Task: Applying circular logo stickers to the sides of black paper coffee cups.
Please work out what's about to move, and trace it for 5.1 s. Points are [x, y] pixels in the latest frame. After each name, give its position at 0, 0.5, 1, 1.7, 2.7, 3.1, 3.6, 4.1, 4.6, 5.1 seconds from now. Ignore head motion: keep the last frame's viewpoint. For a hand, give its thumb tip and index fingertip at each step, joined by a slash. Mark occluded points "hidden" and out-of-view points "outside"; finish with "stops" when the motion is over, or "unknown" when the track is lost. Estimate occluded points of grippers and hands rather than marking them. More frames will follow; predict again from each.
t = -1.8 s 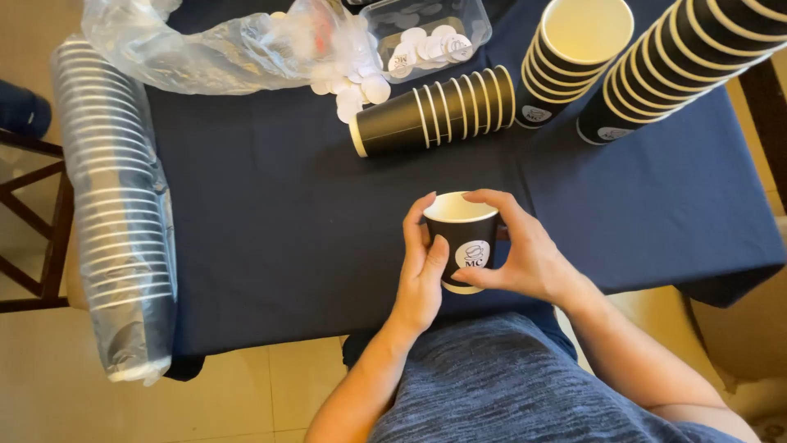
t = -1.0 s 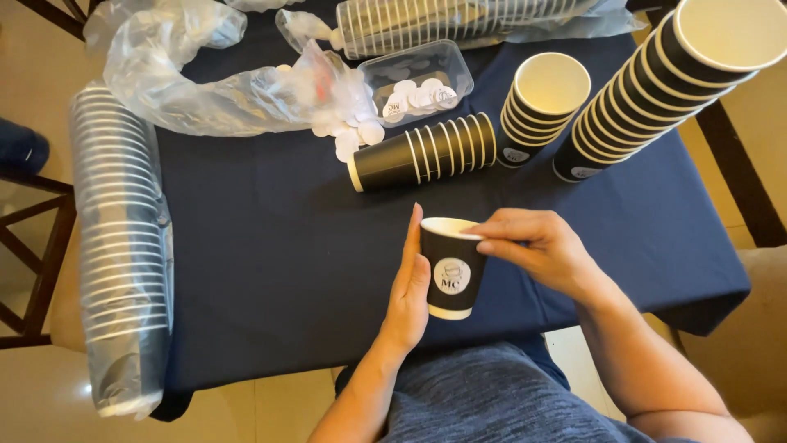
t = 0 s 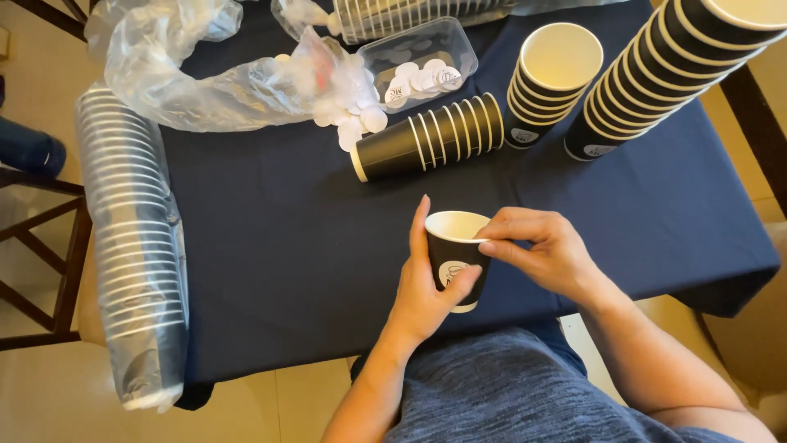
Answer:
black paper cup with logo sticker: [457, 258] [540, 114] [578, 38] [560, 54] stops
black paper cup: [387, 153] [387, 153] [387, 153] [375, 170] [373, 180] [376, 176] [378, 163] [374, 165] [321, 191] [423, 211]
short stack of plain black cups: [429, 139] [429, 139] [429, 139] [422, 152] [419, 162] [422, 160] [422, 151] [428, 149] stops
left hand: [477, 272]/[424, 202] [445, 246]/[393, 180] [404, 187]/[382, 119] [392, 201]/[368, 147] [387, 210]/[369, 162] [393, 207]/[381, 142] [379, 194]/[381, 134] [383, 194]/[377, 148] [341, 219]/[303, 166] [440, 244]/[416, 202]
right hand: [480, 244]/[473, 246] [574, 140]/[579, 148] [570, 45]/[570, 41] [428, 179]/[405, 127] [425, 190]/[402, 140] [425, 197]/[405, 136] [424, 185]/[408, 132] [425, 187]/[406, 135] [425, 176]/[407, 112] [400, 82]/[394, 75]

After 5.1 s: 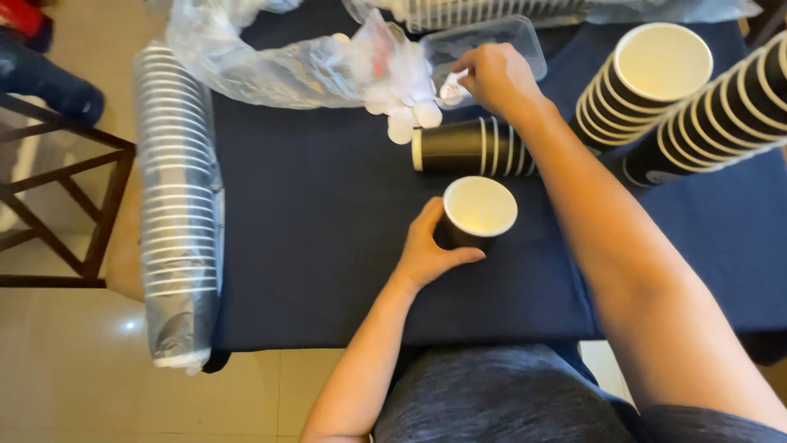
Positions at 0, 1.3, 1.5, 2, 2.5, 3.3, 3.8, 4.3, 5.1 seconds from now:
black paper cup: [475, 217] [483, 212] [487, 209] [494, 210] stops
round white logo sticker: hidden [456, 85] [502, 158] [507, 264] [499, 281] [500, 293] [502, 295] stops
left hand: [484, 252]/[464, 205] [481, 247]/[472, 183] [486, 245]/[480, 181] [508, 288]/[496, 247] [504, 279]/[503, 258] [513, 298]/[509, 270] [519, 300]/[514, 271] stops
right hand: [461, 79]/[455, 70] [462, 79]/[461, 62] [505, 158]/[503, 137] [514, 269]/[525, 254] [514, 283]/[528, 266] [520, 301]/[521, 245] [522, 305]/[524, 254] [522, 305]/[526, 257] [529, 307]/[528, 237]

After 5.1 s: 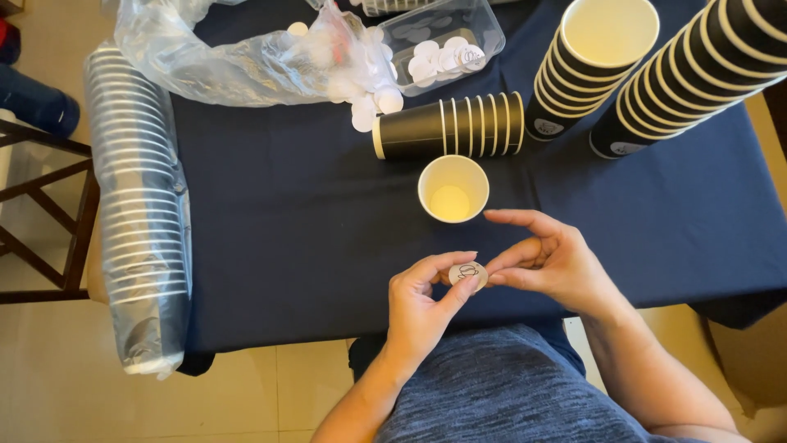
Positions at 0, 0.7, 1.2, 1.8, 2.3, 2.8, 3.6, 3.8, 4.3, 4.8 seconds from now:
round white logo sticker: [467, 276] [470, 278] [471, 279] [472, 278] [478, 288] [478, 289] [477, 290] [483, 301] [474, 280] [470, 275]
left hand: [481, 277]/[476, 253] [484, 281]/[479, 256] [484, 282]/[481, 259] [487, 281]/[484, 258] [492, 290]/[491, 268] [491, 293]/[490, 268] [492, 295]/[492, 262] [497, 306]/[503, 283] [489, 284]/[485, 268] [479, 273]/[482, 265]
right hand: [491, 286]/[487, 215] [494, 285]/[487, 213] [497, 288]/[487, 220] [497, 287]/[488, 223] [500, 295]/[483, 224] [500, 292]/[481, 233] [497, 294]/[488, 234] [496, 304]/[484, 247] [498, 273]/[490, 272] [488, 271]/[488, 273]

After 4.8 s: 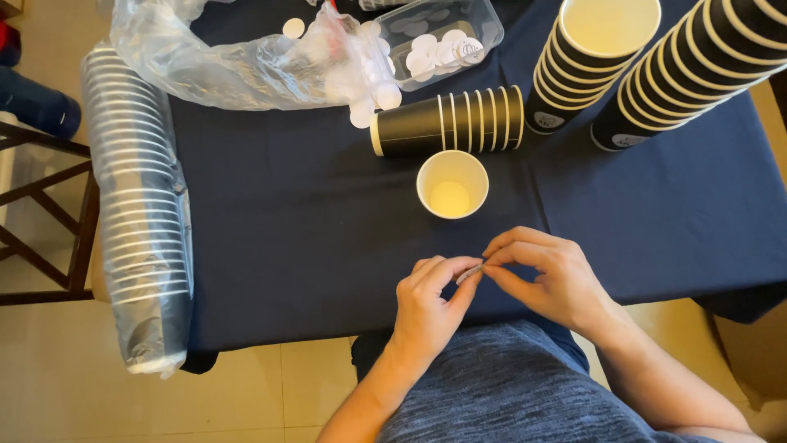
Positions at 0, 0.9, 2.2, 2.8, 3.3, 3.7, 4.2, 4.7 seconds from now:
black paper cup: [451, 186] [451, 186] [449, 206] [458, 224] [463, 232] [457, 228] [464, 235] [465, 236]
round white logo sticker: [470, 272] [519, 212] [517, 199] [477, 249] [488, 244] [486, 259] [478, 251] [479, 248]
left hand: [479, 270]/[481, 262] [330, 110]/[329, 110] [466, 232]/[443, 183] [458, 228]/[445, 198] [464, 234]/[433, 190] [456, 231]/[419, 183] [459, 232]/[425, 182] [454, 232]/[432, 186]
right hand: [487, 269]/[488, 270] [540, 212]/[543, 216] [533, 200]/[530, 205] [494, 246]/[497, 248] [503, 255]/[507, 243] [505, 262]/[506, 193] [498, 251]/[497, 185] [500, 250]/[505, 172]

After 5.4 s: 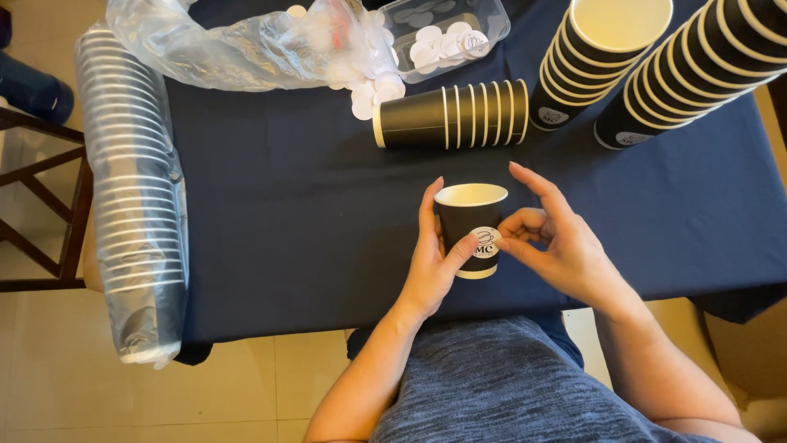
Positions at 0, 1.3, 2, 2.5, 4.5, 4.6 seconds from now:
black paper cup: [472, 229] [481, 246] [481, 245] [480, 248] hidden [619, 11]
round white logo sticker: [484, 242] [486, 256] [490, 263] [489, 265] hidden hidden
left hand: [480, 236]/[440, 179] [473, 240]/[453, 193] [465, 242]/[453, 199] [467, 240]/[456, 198] [420, 158]/[418, 94] [422, 160]/[419, 89]
right hand: [503, 247]/[512, 163] [499, 265]/[501, 205] [484, 251]/[499, 207] [476, 283]/[489, 210] unknown

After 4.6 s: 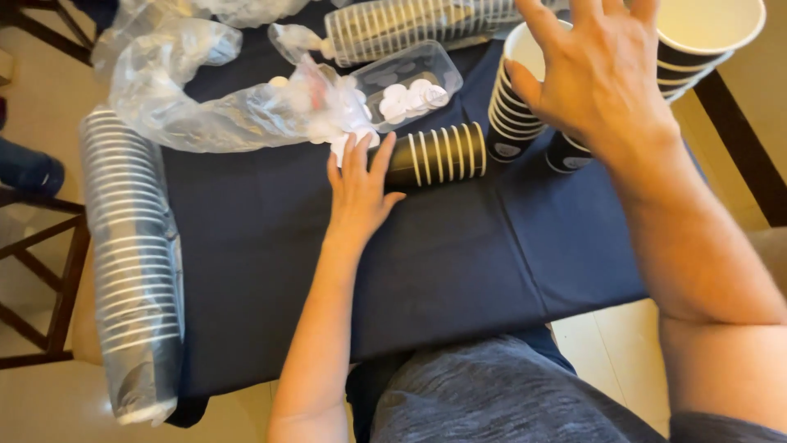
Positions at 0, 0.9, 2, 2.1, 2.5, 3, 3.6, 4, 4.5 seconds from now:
black paper cup: [392, 161] [402, 216] [381, 212] [380, 213] [379, 212] [335, 219] [370, 218] [367, 182] [375, 194]
short stack of plain black cups: [427, 158] [435, 186] [412, 183] [411, 184] [410, 186] [420, 157] [389, 136] [387, 134] [402, 153]
left hand: [399, 197]/[388, 136] [419, 236]/[384, 194] [400, 235]/[369, 192] [398, 234]/[370, 195] [392, 231]/[367, 198] [353, 237]/[312, 205] [379, 222]/[333, 200] [368, 182]/[322, 151] [365, 193]/[330, 166]

